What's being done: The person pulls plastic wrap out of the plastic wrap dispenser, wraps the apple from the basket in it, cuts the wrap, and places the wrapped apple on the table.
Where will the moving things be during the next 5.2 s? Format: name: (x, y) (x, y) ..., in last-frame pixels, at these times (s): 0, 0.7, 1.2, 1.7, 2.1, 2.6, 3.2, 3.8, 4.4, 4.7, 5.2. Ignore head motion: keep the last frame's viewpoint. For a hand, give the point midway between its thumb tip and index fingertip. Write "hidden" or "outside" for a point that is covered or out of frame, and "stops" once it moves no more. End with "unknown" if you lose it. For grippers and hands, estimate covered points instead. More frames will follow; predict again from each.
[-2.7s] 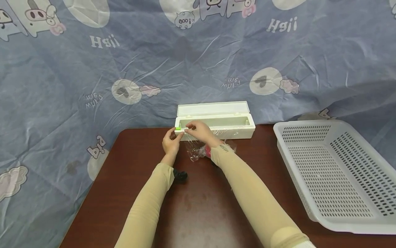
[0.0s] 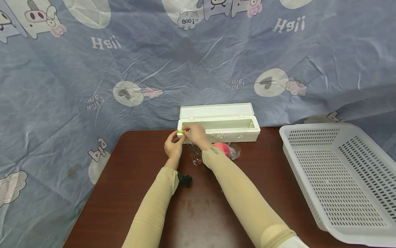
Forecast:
green slide cutter: (181, 132) (184, 131) (186, 131) (186, 131) (187, 131) (188, 131) (191, 131) (199, 130) (207, 130) (212, 130) (219, 129)
right hand: (187, 131) (190, 131) (191, 131) (192, 131) (193, 131) (194, 131) (197, 131) (205, 130) (213, 130) (218, 130) (225, 130)

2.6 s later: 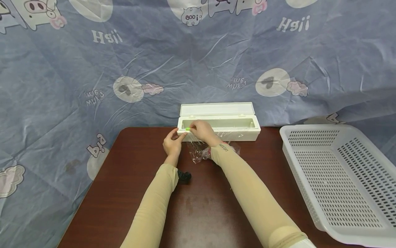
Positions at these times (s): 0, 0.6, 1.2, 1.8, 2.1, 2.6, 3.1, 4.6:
green slide cutter: (188, 129) (192, 128) (200, 129) (208, 129) (212, 128) (219, 128) (231, 128) (250, 128)
right hand: (194, 129) (198, 129) (206, 129) (213, 129) (218, 129) (226, 129) (238, 128) (257, 128)

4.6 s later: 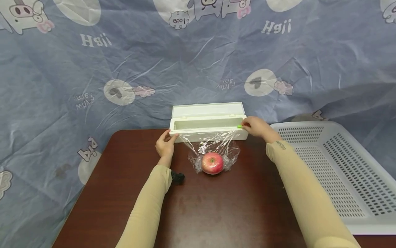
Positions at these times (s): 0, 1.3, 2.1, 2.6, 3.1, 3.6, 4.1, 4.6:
left hand: (178, 131) (178, 131) (178, 131) (186, 139) (191, 141) (190, 145) (189, 146) (187, 145)
right hand: (247, 127) (253, 126) (252, 126) (249, 130) (244, 136) (244, 139) (243, 142) (241, 147)

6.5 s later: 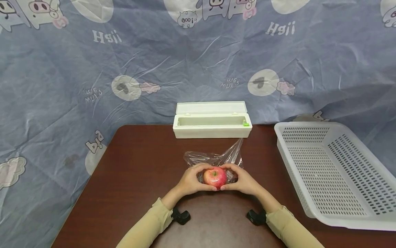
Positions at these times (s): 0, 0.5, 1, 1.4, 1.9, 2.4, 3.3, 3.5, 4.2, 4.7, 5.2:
red apple: (215, 178) (214, 186) (214, 184) (215, 180) (215, 181) (215, 178) stops
clear plastic wrap sheet: (215, 163) (215, 170) (214, 169) (214, 168) (215, 172) (215, 177) stops
left hand: (219, 179) (219, 187) (217, 187) (216, 182) (215, 179) (216, 179) (215, 180) (215, 179) stops
right hand: (224, 178) (225, 186) (225, 183) (225, 181) (227, 181) stops

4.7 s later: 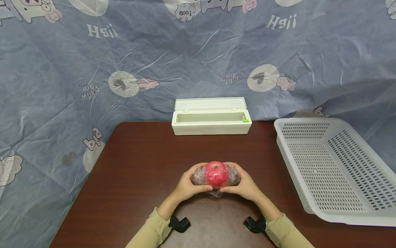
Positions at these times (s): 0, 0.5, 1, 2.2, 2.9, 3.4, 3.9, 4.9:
right hand: (226, 177) (227, 175) (227, 174) (227, 174) (228, 168) (233, 164) (239, 162) (245, 155)

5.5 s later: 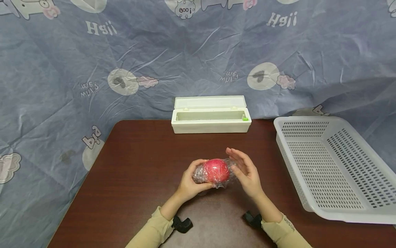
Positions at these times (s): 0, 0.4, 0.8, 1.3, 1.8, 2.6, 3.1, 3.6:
red apple: (217, 171) (216, 170) (219, 172) (219, 171) (222, 172) (228, 167) stops
left hand: (214, 174) (214, 174) (216, 175) (216, 174) (218, 175) (208, 168) (203, 166) (202, 157)
right hand: (237, 159) (229, 163) (225, 166) (223, 170) (223, 172) (229, 166) stops

